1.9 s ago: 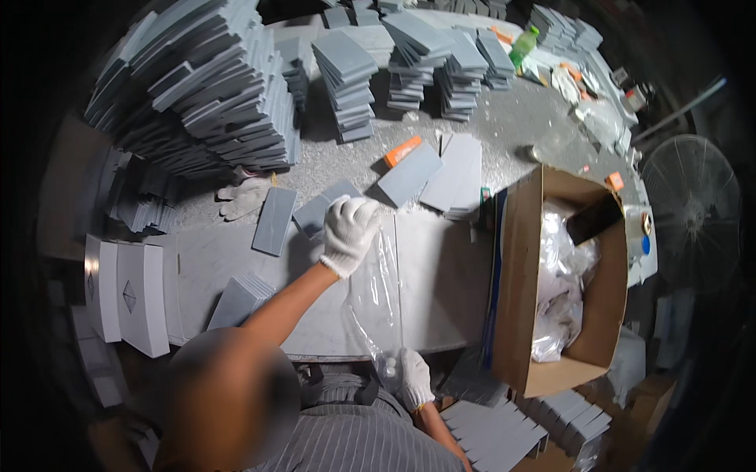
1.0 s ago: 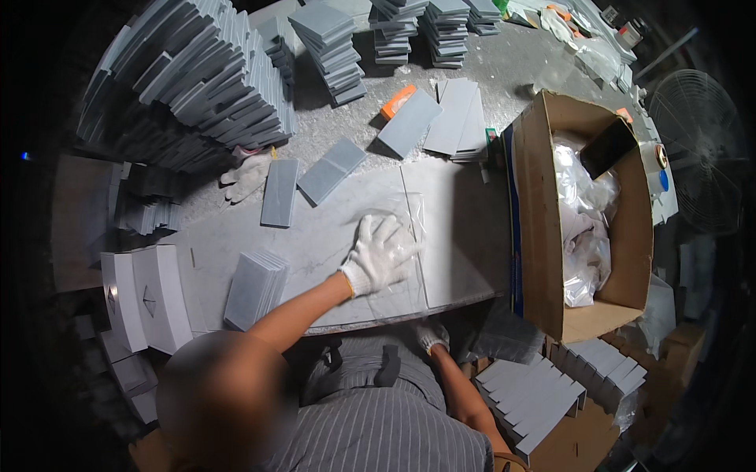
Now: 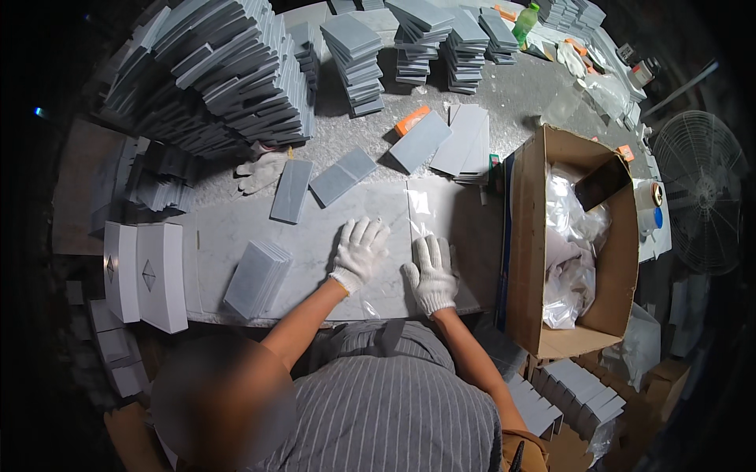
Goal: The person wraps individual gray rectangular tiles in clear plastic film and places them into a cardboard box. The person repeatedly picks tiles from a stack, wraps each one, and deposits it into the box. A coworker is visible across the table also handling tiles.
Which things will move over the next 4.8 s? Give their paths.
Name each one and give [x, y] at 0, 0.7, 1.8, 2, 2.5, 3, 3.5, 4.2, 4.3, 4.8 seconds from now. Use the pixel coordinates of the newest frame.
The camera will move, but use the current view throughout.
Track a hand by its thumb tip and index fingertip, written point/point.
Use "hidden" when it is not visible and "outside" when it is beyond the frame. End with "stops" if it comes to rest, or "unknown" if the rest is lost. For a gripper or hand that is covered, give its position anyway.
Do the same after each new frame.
clear plastic film: [396, 260] [390, 247] [393, 248] [391, 246] [392, 247] [399, 227] [398, 228] [399, 226] [400, 226] [393, 268]
gray rectangular tile: [343, 176] [348, 172] [422, 139] [425, 140] [418, 144] [401, 263] [401, 263] [394, 262] stops
gray rectangular tile: [421, 142] [421, 142] [425, 141] [428, 142] [420, 145] [401, 266] [402, 266] hidden hidden hidden
left hand: [384, 253]/[387, 230] [375, 185]/[369, 160] [429, 160]/[414, 128] [436, 158]/[422, 123] [419, 165]/[412, 124] [394, 281]/[414, 251] [395, 282]/[415, 250] [377, 211]/[372, 207] [375, 224]/[371, 220] [367, 273]/[363, 247]
right hand: [408, 264]/[421, 240] [410, 249]/[420, 225] [408, 249]/[418, 227] [406, 252]/[416, 230] [410, 238]/[422, 216] [425, 221]/[429, 204] [424, 223]/[430, 202] [428, 218]/[433, 213] [433, 232]/[433, 224] [423, 284]/[420, 278]

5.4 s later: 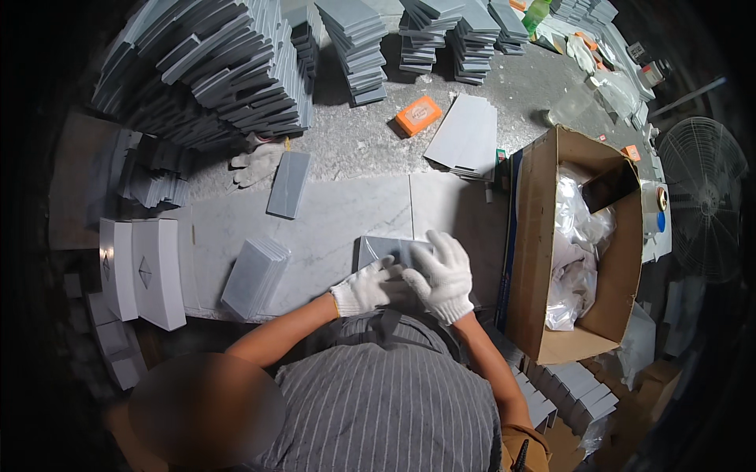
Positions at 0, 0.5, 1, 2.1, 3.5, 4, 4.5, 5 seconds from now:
clear plastic film: [392, 265] [395, 274] [394, 273] [396, 272] [394, 271] [394, 269] [390, 277] [399, 284]
small stack of gray tiles: [347, 12] [347, 12] [347, 12] [347, 12] [347, 12] [342, 6] [355, 8] [396, 246]
left hand: [391, 303]/[400, 297] [361, 263]/[356, 245] [360, 259]/[356, 241] [362, 257]/[361, 240] [378, 149]/[359, 127] [381, 15]/[330, 10] [361, 37]/[332, 4] [374, 264]/[403, 233]
right hand: [409, 271]/[418, 250] [425, 281]/[433, 270] [424, 280]/[435, 261] [429, 274]/[438, 255] [416, 271]/[416, 253] [410, 274]/[413, 256] [412, 273]/[414, 255] [424, 282]/[430, 266]

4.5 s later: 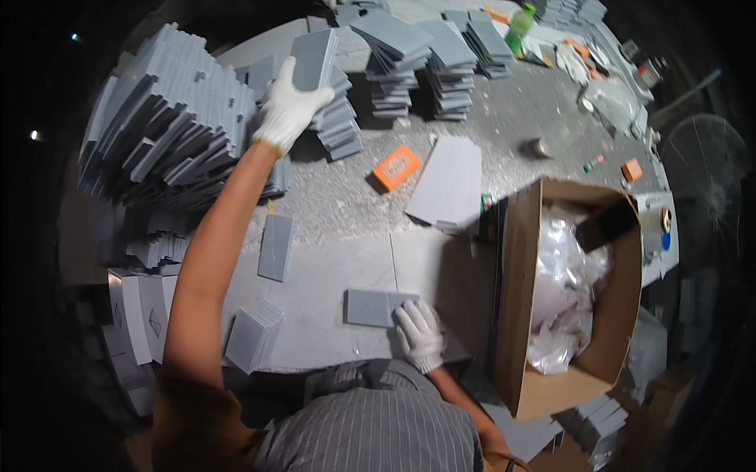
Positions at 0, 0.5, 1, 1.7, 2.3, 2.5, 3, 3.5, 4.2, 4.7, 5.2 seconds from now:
clear plastic film: [378, 333] [388, 338] [393, 337] [388, 342] [379, 367] [378, 362] [375, 369] [387, 264] [372, 269] [367, 266] [378, 262]
small stack of gray tiles: [311, 63] [380, 303] [389, 303] [390, 305] [387, 303] [388, 303] [382, 310] stops
left hand: [320, 95]/[287, 60] [361, 322]/[386, 293] [368, 318]/[397, 295] [370, 319]/[398, 299] [349, 350]/[350, 313] [366, 327]/[366, 313] [361, 327]/[352, 310] [389, 222]/[393, 215] [360, 301]/[336, 271] [374, 316]/[347, 284] [365, 275]/[363, 272]
right hand: [400, 327]/[400, 310] [412, 334]/[417, 320] [424, 331]/[429, 316] [414, 367]/[446, 351] [405, 371]/[400, 378] [400, 373]/[397, 368] [400, 366]/[405, 370] [446, 286]/[450, 258] [418, 279]/[416, 274] [413, 276]/[411, 271] [417, 268]/[416, 271]

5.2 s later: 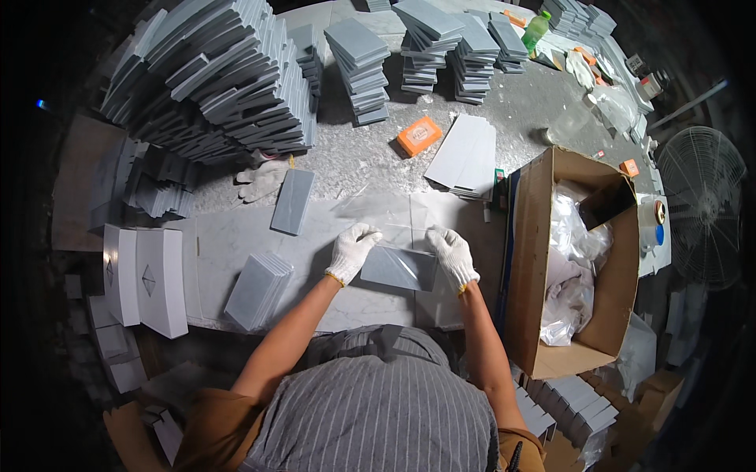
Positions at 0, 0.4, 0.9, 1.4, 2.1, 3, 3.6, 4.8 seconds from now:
clear plastic film: [392, 224] [395, 223] [398, 225] [405, 240] [387, 238] stops
small stack of gray tiles: [429, 17] [429, 17] [429, 17] [429, 17] [421, 15] [418, 21] [426, 265] [399, 274]
left hand: [378, 237]/[376, 234] [380, 236]/[373, 236] [387, 244]/[382, 226] [430, 265]/[453, 255] [453, 49]/[455, 20] [436, 34]/[406, 10] [418, 311]/[438, 242] [400, 297]/[412, 259]

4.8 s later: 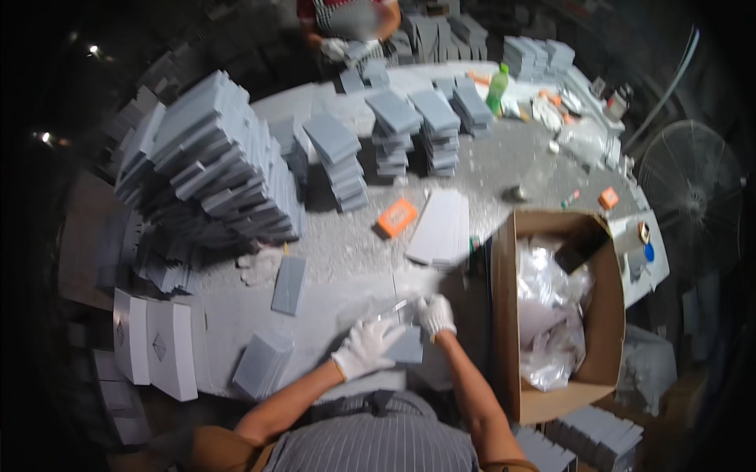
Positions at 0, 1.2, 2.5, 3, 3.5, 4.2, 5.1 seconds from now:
clear plastic film: [380, 312] [381, 289] [380, 295] [379, 288] [386, 305] [402, 305] [377, 291]
left hand: [393, 364]/[400, 330] [405, 343]/[410, 331] [412, 333]/[412, 322] [410, 343]/[414, 328] [408, 355]/[414, 328] [396, 363]/[406, 326] [371, 301]/[366, 278]
right hand: [417, 299]/[421, 309] [416, 295]/[418, 306] [411, 294]/[417, 309] [412, 296]/[418, 313] [412, 301]/[419, 318] [413, 300]/[419, 307] [409, 295]/[408, 285]

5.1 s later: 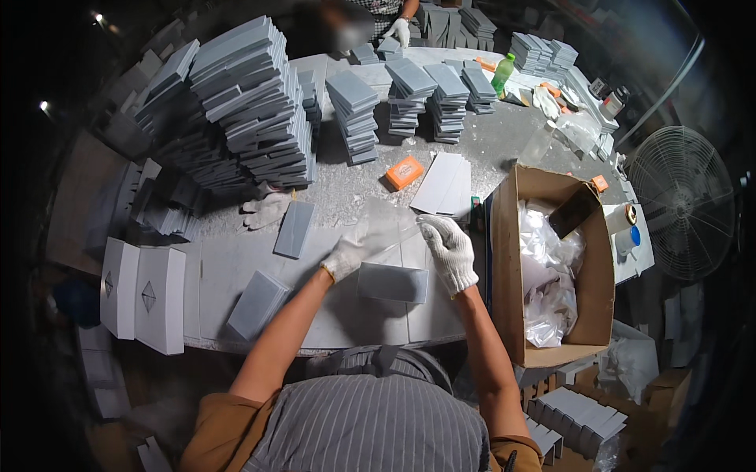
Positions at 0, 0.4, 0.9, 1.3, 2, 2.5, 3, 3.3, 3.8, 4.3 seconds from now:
clear plastic film: [390, 234] [385, 314] [404, 296] [395, 292] [396, 286] [383, 306] [390, 307] [390, 318] [398, 307] [392, 307]
left hand: [380, 248]/[376, 227] [370, 304]/[371, 299] [378, 304]/[380, 299] [383, 297]/[381, 288] [378, 294]/[376, 291] [372, 302]/[369, 296] [383, 310]/[384, 299] [388, 308]/[387, 300] [387, 307]/[387, 300] [397, 282]/[399, 277]
right hand: [426, 230]/[425, 222] [412, 339]/[415, 331] [419, 300]/[424, 265] [413, 285]/[417, 284] [407, 299]/[405, 289] [395, 318]/[398, 306] [394, 319]/[396, 309] [397, 335]/[396, 323] [427, 307]/[439, 273] [406, 277]/[420, 255]

